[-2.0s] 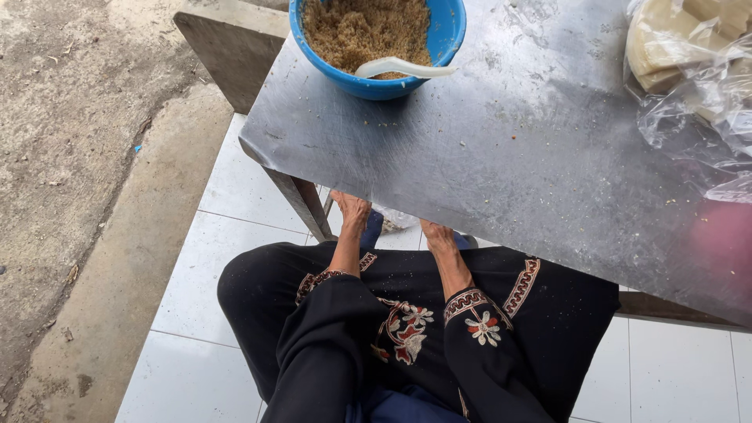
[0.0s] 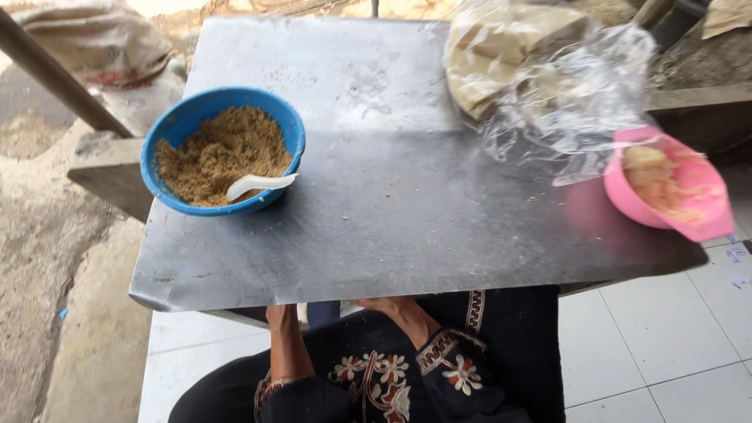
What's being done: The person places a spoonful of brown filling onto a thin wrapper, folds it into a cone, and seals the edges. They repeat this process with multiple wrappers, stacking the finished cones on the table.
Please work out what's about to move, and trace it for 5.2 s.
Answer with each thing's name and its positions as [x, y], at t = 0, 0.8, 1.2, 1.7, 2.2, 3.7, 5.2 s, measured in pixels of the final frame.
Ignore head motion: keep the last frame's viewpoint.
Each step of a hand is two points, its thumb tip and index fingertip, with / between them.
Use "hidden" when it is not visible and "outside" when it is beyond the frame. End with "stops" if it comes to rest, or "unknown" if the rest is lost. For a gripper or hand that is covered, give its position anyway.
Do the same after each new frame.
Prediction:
clear plastic bag of wrappers: [546, 82] [654, 43] [658, 37] [650, 27] [655, 19] [637, 55] [637, 55]
wide stack of triangular wrappers: hidden hidden hidden hidden hidden outside [373, 291]
left hand: [339, 233]/[324, 214] [652, 126]/[654, 45] [550, 54]/[578, 34] [525, 77]/[563, 34] [515, 88]/[569, 51] [495, 100]/[512, 79] [350, 319]/[346, 247]
right hand: [364, 275]/[367, 269] [697, 93]/[697, 78] [653, 125]/[627, 106] [544, 106]/[564, 70] [556, 84]/[560, 67] outside [546, 164]/[542, 136]

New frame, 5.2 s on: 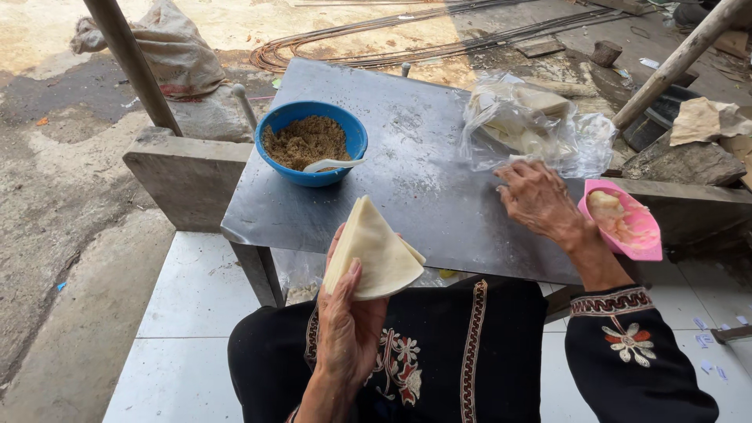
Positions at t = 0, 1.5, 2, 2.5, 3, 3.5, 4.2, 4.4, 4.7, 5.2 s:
wide stack of triangular wrappers: [372, 253] [343, 238] [363, 206] [347, 202] stops
stack of triangular wrappers: hidden [489, 236] [484, 223] [453, 255] [425, 293] [416, 292] [395, 279] [395, 279] [402, 281] [396, 284]
thin triangular wrapper: hidden hidden hidden hidden hidden [464, 156] [426, 127] stops
left hand: [358, 262]/[353, 228] [329, 246]/[323, 214] [348, 204]/[324, 153] [403, 276]/[423, 241] [393, 283]/[421, 253] [397, 293]/[407, 252] [376, 277]/[382, 242] [375, 277]/[382, 242] [383, 280]/[388, 243] [380, 285]/[383, 248]
right hand: [495, 192]/[492, 173] [517, 237]/[503, 222] [509, 224]/[498, 213] [475, 276]/[475, 258] [441, 323]/[440, 306] [484, 134]/[482, 135] [444, 147]/[440, 143] [457, 153]/[452, 149] [440, 143]/[439, 136] [442, 143]/[441, 140]

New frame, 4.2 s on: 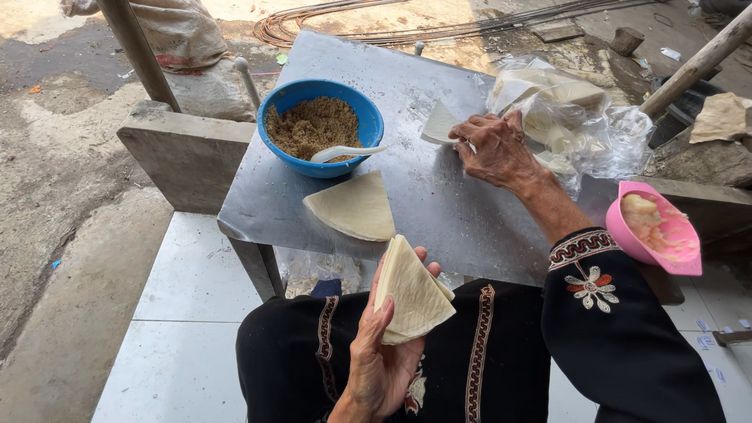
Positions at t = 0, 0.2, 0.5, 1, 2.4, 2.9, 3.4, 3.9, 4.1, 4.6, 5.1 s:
stack of triangular wrappers: [410, 294] [410, 294] [418, 297] [411, 300] [402, 296] [402, 303] [409, 311] [409, 309] [419, 315] stops
thin triangular wrapper: hidden hidden hidden hidden hidden hidden [413, 309] [412, 305] [439, 286] [469, 105] [457, 147]
left hand: [392, 294]/[395, 251] [391, 295]/[395, 251] [399, 299]/[401, 252] [396, 303]/[396, 257] [363, 305]/[388, 252] [385, 331]/[391, 257] [406, 330]/[397, 264] [401, 330]/[400, 261] [410, 333]/[404, 266] [417, 327]/[406, 272] [413, 324]/[406, 271]
right hand: [459, 148]/[454, 142] [473, 154]/[467, 149] [455, 143]/[454, 135] [457, 142]/[456, 140] [436, 335]/[431, 306] [419, 352]/[419, 325] [436, 317]/[429, 307] [440, 323]/[433, 310] [462, 279]/[451, 275] [465, 110]/[471, 110] [460, 161]/[459, 149]

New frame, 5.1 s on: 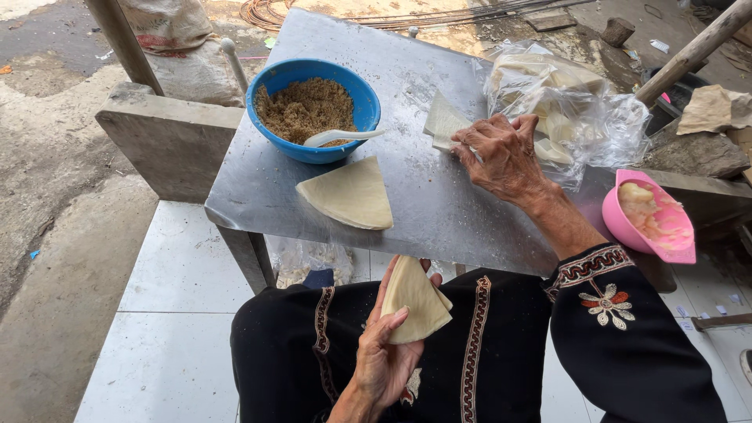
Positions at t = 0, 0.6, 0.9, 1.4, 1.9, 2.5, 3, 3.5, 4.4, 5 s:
stack of triangular wrappers: [414, 304] [400, 297] [401, 296] [404, 297] [410, 295] [415, 303] [421, 300] [420, 298] [414, 298] [406, 295]
thin triangular wrapper: hidden hidden hidden hidden hidden [419, 304] [470, 224] [489, 118] [466, 154] [466, 154]
left hand: [407, 312]/[400, 260] [366, 291]/[395, 253] [379, 298]/[395, 253] [384, 294]/[398, 253] [407, 333]/[415, 258] [414, 325]/[412, 261] [407, 298]/[408, 258] [403, 293]/[407, 259] [397, 292]/[402, 257] [365, 284]/[400, 252]
right hand: [455, 151]/[455, 139] [415, 339]/[414, 312] [419, 340]/[419, 320] [415, 344]/[412, 327] [422, 340]/[424, 326] [431, 320]/[422, 298] [486, 217]/[479, 201] [505, 101]/[507, 99] [464, 182]/[464, 160] [440, 297]/[440, 280]

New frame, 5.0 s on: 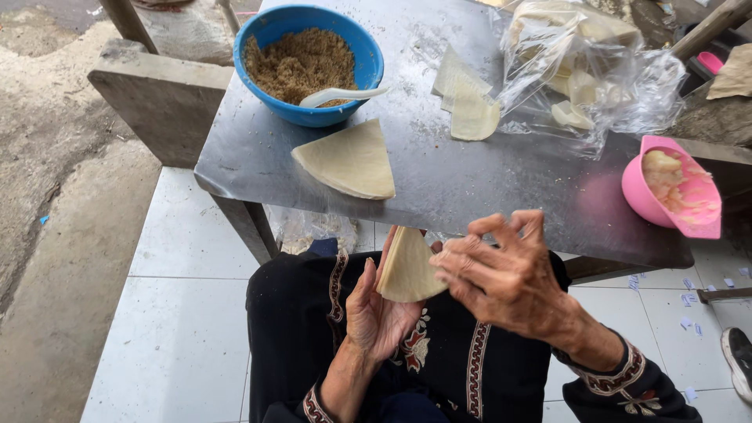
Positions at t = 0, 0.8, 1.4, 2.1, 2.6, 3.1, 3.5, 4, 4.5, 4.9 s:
clear plastic bag of wrappers: [587, 73] [594, 53] [598, 56] [590, 57] [594, 88] stops
thin triangular wrapper: hidden hidden hidden hidden hidden [418, 272] [420, 271] [471, 284] [475, 101] [510, 96]
left hand: [365, 259]/[403, 224] [366, 253]/[403, 224] [362, 251]/[399, 223] [356, 248]/[394, 218] [356, 251]/[401, 223] [403, 280]/[407, 230] [405, 272]/[409, 229] [409, 264]/[411, 228] stops
right hand: [444, 272]/[444, 254] [568, 120]/[569, 97] [544, 146]/[539, 136] [555, 142]/[546, 109] [419, 298]/[415, 281] [431, 286]/[432, 277] [433, 287]/[431, 279] [498, 265]/[489, 258] [505, 111]/[505, 106] [539, 92]/[538, 87]

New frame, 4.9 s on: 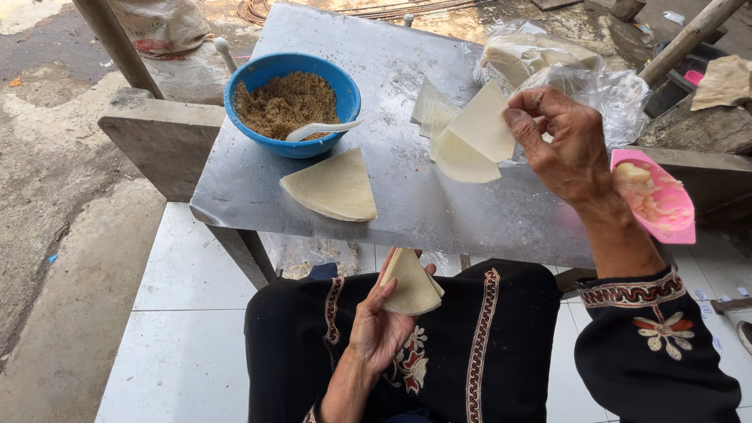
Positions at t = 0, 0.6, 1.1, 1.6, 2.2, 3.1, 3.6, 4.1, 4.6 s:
thin triangular wrapper: [484, 122] [454, 145] stops
thin triangular wrapper: hidden [418, 310] [445, 298] [450, 290] [473, 283] [455, 160] [456, 165] [469, 171] [469, 171]
left hand: [394, 281]/[399, 249] [408, 295]/[421, 255] [400, 284]/[416, 255] [423, 302]/[413, 254] [431, 301]/[408, 257] [422, 294]/[393, 257] [421, 295]/[393, 257] [422, 294]/[395, 256] [402, 281]/[396, 254]
right hand: [507, 118]/[507, 114] [432, 319]/[436, 310] [467, 300]/[462, 295] [474, 292]/[468, 285] [503, 277]/[493, 265] [470, 175]/[469, 165] [469, 179]/[468, 171] [449, 303]/[448, 284] [445, 308]/[449, 294]

